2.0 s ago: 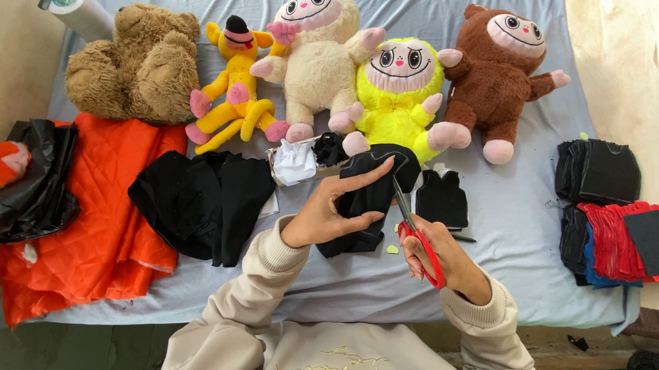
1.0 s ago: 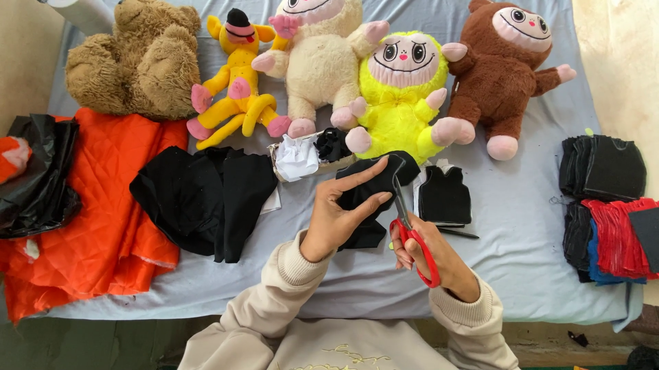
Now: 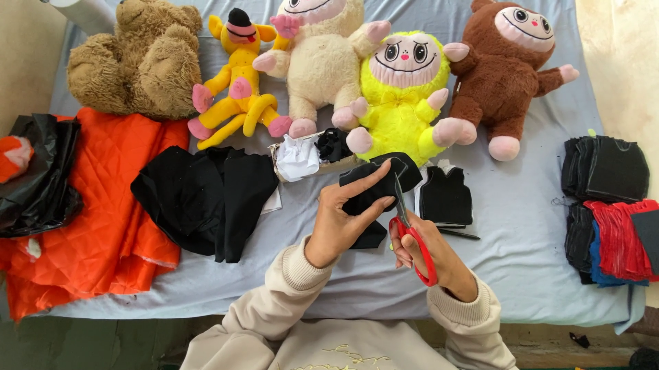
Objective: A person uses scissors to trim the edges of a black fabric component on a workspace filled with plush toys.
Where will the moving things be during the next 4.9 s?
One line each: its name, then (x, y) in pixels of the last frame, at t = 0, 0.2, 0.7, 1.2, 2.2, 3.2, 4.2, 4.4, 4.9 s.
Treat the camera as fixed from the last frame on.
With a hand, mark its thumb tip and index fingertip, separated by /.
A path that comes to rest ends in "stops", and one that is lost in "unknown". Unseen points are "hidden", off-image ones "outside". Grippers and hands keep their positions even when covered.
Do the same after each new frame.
left hand: (393, 199)/(389, 162) (393, 199)/(388, 162) (392, 197)/(385, 160) (381, 187)/(376, 156) (386, 189)/(383, 156) (386, 194)/(381, 154) (391, 192)/(382, 152) stops

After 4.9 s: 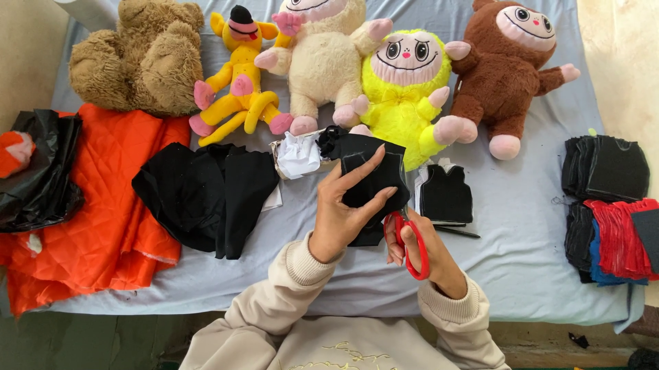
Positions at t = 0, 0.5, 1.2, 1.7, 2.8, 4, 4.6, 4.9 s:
left hand: (394, 189)/(381, 148) (396, 198)/(385, 156) (394, 197)/(381, 154) (397, 202)/(386, 160) (378, 190)/(381, 164) (387, 183)/(388, 149) (394, 195)/(395, 157) (389, 190)/(389, 151)
right hand: (405, 229)/(384, 237) (408, 229)/(382, 233) (405, 229)/(376, 225) (405, 228)/(377, 212) (407, 225)/(387, 234) (408, 231)/(379, 226) stops

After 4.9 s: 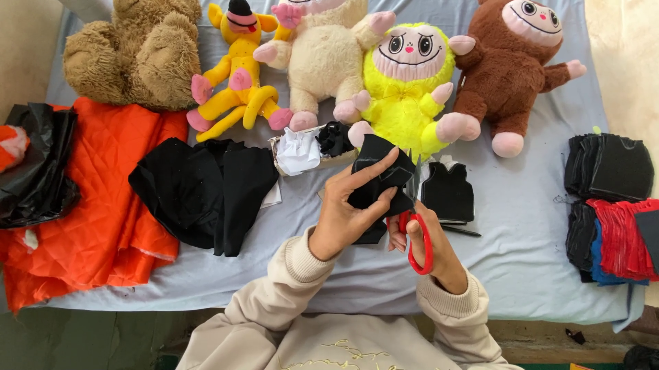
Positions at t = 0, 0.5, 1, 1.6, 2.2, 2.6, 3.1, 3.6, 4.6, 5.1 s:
black fabric piece with chalk outline: (382, 175) (375, 174) (371, 173) (371, 174) (378, 173) (379, 174) (372, 174) (372, 174) (369, 173) (367, 171)
left hand: (392, 189)/(394, 150) (385, 193)/(396, 149) (378, 194)/(395, 158) (381, 194)/(401, 153) (388, 196)/(402, 150) (389, 196)/(402, 149) (380, 196)/(397, 152) (382, 198)/(400, 153) (377, 195)/(401, 153) (379, 194)/(398, 148)
right hand: (409, 226)/(382, 225) (410, 229)/(395, 234) (408, 230)/(400, 235) (407, 229)/(400, 234) (421, 228)/(396, 230) (417, 225)/(398, 230) (412, 232)/(406, 233) (412, 230)/(404, 232) stops

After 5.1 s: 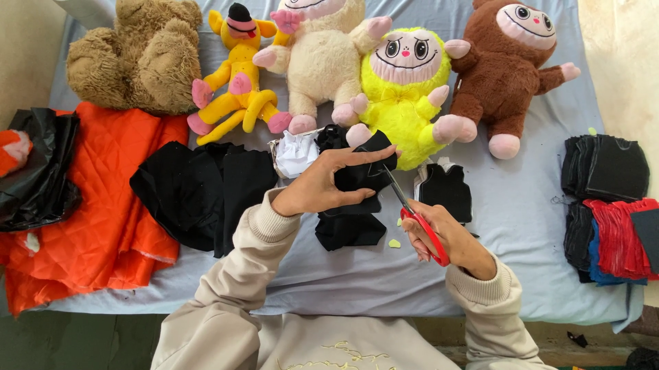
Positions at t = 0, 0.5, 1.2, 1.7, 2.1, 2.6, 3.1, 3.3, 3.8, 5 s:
red-handled scissors: (413, 215) (411, 215) (400, 217) (380, 234) (382, 236) (375, 238) (382, 235) (382, 236) (394, 233) (389, 230)
black fabric piece with chalk outline: (364, 172) (361, 198) (376, 181) (353, 175) (362, 171) (356, 169) (352, 166) (352, 167) (360, 175) (354, 174)
left hand: (376, 194)/(394, 149) (339, 184)/(357, 165) (347, 202)/(331, 171) (349, 195)/(337, 167) (352, 195)/(344, 174) (353, 182)/(344, 158) (357, 185)/(345, 155) (362, 191)/(350, 160) (366, 200)/(359, 170) (362, 200)/(355, 167)
right hand: (409, 223)/(402, 228) (406, 216)/(402, 235) (400, 215)/(385, 237) (379, 234)/(364, 255) (378, 241)/(366, 258) (371, 243)/(362, 274) (379, 243)/(362, 248) (377, 243)/(362, 247) (387, 241)/(379, 246) (377, 238)/(373, 243)

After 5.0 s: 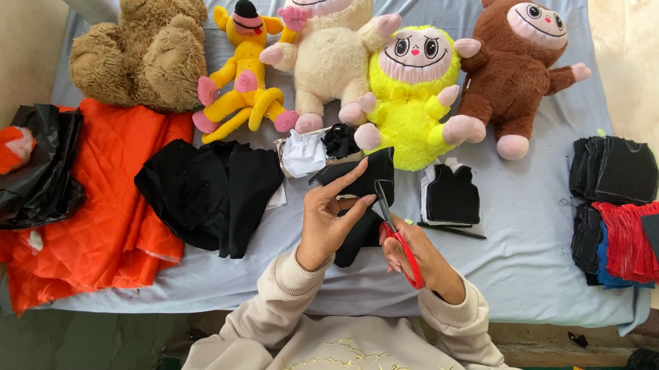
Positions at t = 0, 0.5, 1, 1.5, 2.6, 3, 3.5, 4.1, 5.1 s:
left hand: (369, 201)/(362, 169) (371, 199)/(364, 167) (370, 199)/(364, 166) (372, 198)/(365, 163) (372, 196)/(364, 161) (370, 196)/(362, 162) (370, 198)/(366, 160) (373, 205)/(373, 165) (378, 199)/(371, 153)
right hand: (383, 240)/(378, 244) (386, 241)/(382, 243) (385, 239)/(381, 244) (385, 235)/(383, 243) (383, 231)/(384, 246) (382, 232)/(380, 247) (388, 241)/(371, 241) (387, 237)/(369, 239) (380, 233)/(371, 233)

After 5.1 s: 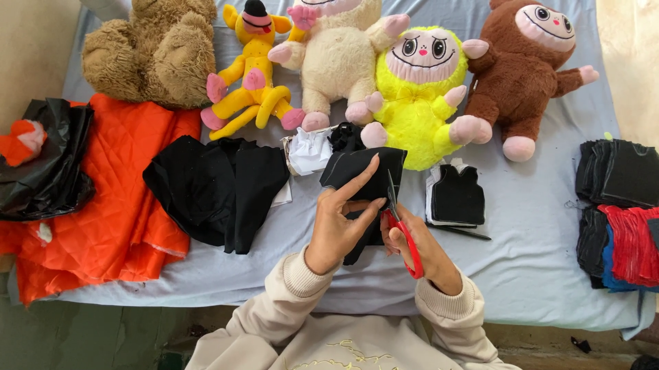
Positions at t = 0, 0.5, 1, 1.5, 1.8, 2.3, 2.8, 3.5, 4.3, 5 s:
black fabric piece with chalk outline: (364, 174) (364, 171) (364, 173) (362, 175) (362, 177) (364, 184) (371, 188) (368, 193) (374, 184) (374, 187)
left hand: (386, 196)/(381, 150) (384, 198)/(378, 151) (387, 200)/(378, 156) (371, 198)/(350, 162) (357, 195)/(346, 167) (359, 200)/(349, 171) (366, 211)/(367, 188) (371, 181)/(374, 179) (372, 180)/(368, 186) (386, 204)/(388, 182)
right hand: (387, 230)/(377, 231) (387, 229)/(375, 231) (392, 228)/(377, 233) (398, 227)/(379, 235) (398, 227)/(382, 237) (401, 225)/(386, 235) (400, 225)/(383, 236) (394, 233)/(381, 240) stops

